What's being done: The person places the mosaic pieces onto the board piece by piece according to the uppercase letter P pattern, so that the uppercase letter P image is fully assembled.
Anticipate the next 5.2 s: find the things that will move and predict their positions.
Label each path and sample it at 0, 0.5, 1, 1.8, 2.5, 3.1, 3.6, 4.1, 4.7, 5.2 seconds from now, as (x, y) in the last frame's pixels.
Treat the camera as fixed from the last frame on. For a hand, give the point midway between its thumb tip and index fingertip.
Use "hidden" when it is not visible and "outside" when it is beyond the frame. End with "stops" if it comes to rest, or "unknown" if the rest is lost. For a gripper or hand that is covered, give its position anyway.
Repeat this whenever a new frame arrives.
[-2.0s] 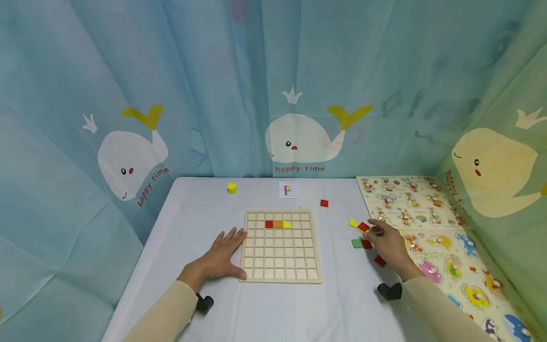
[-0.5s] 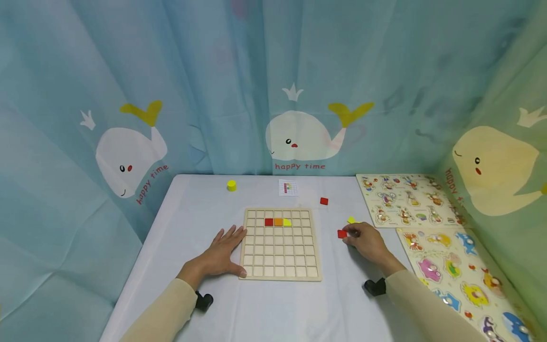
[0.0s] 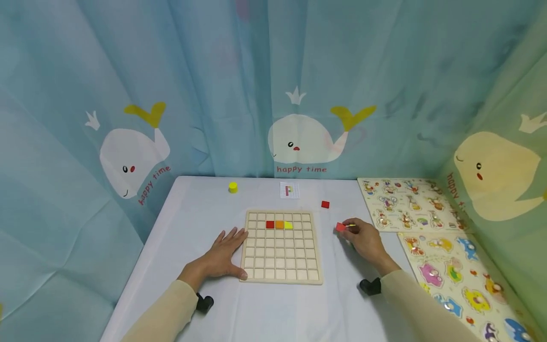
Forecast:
red square tile: (340, 228) (321, 219) (303, 218) (272, 228) stops
right hand: (353, 229) (334, 220) (316, 219) (285, 229) (281, 234) (282, 232) (306, 224) (347, 217) (338, 203) (335, 209)

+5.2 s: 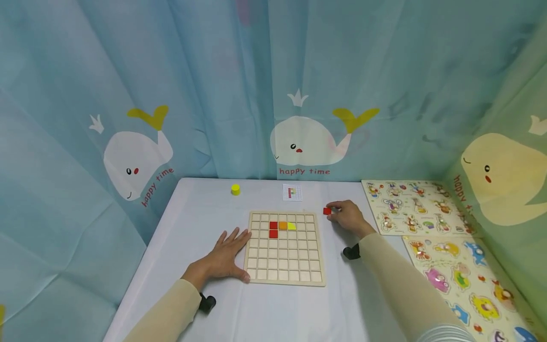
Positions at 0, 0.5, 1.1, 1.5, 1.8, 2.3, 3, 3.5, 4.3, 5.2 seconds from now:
red square tile: (327, 211) (327, 211) (330, 206) (321, 210) (308, 217) (286, 229) (278, 235) (276, 239) stops
right hand: (339, 212) (340, 212) (342, 206) (333, 211) (319, 218) (298, 230) (289, 237) stops

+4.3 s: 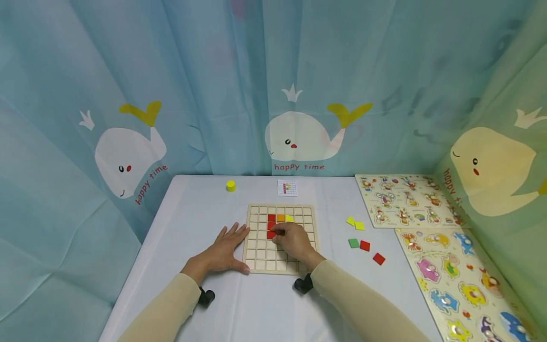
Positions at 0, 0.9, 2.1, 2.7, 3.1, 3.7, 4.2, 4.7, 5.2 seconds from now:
red square tile: (365, 245) (365, 245) (365, 245) (365, 245) (365, 243) (365, 240) (365, 238) (365, 237) (361, 233)
right hand: (282, 236) (283, 233) (355, 224) (372, 243) (374, 243) (377, 240) (377, 240) (377, 239) (373, 233)

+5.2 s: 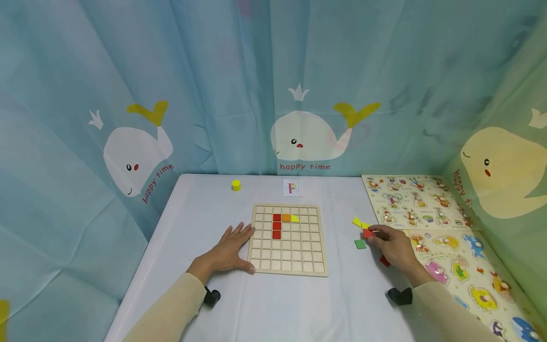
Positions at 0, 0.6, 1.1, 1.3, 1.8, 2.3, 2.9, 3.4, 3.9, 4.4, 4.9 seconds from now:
red square tile: (368, 234) (352, 223) (330, 221) (320, 221) (291, 230) (282, 235) (278, 241) stops
right hand: (380, 234) (364, 224) (342, 221) (331, 221) (302, 231) (294, 236) (289, 242) (288, 244) (287, 245) (291, 238) (335, 231)

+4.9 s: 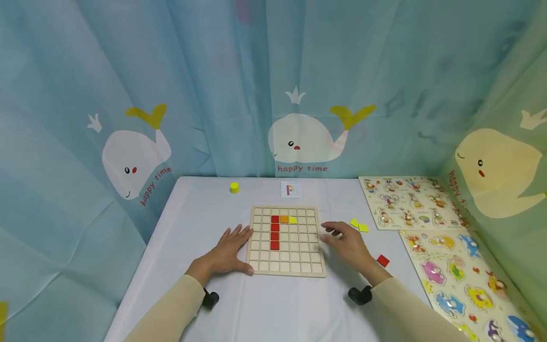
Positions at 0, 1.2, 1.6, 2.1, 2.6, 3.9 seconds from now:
red square tile: (383, 260) (377, 252) (374, 248) (374, 246) (375, 241) (338, 226)
right hand: (332, 232) (389, 255) (387, 250) (387, 249) (387, 242) (351, 227)

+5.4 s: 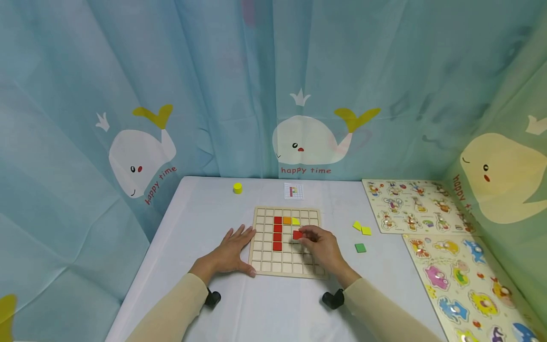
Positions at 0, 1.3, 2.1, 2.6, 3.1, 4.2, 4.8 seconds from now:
red square tile: (298, 235) (277, 255) stops
right hand: (310, 236) (289, 257) (290, 255) (317, 238) (361, 231) (370, 250) (371, 244)

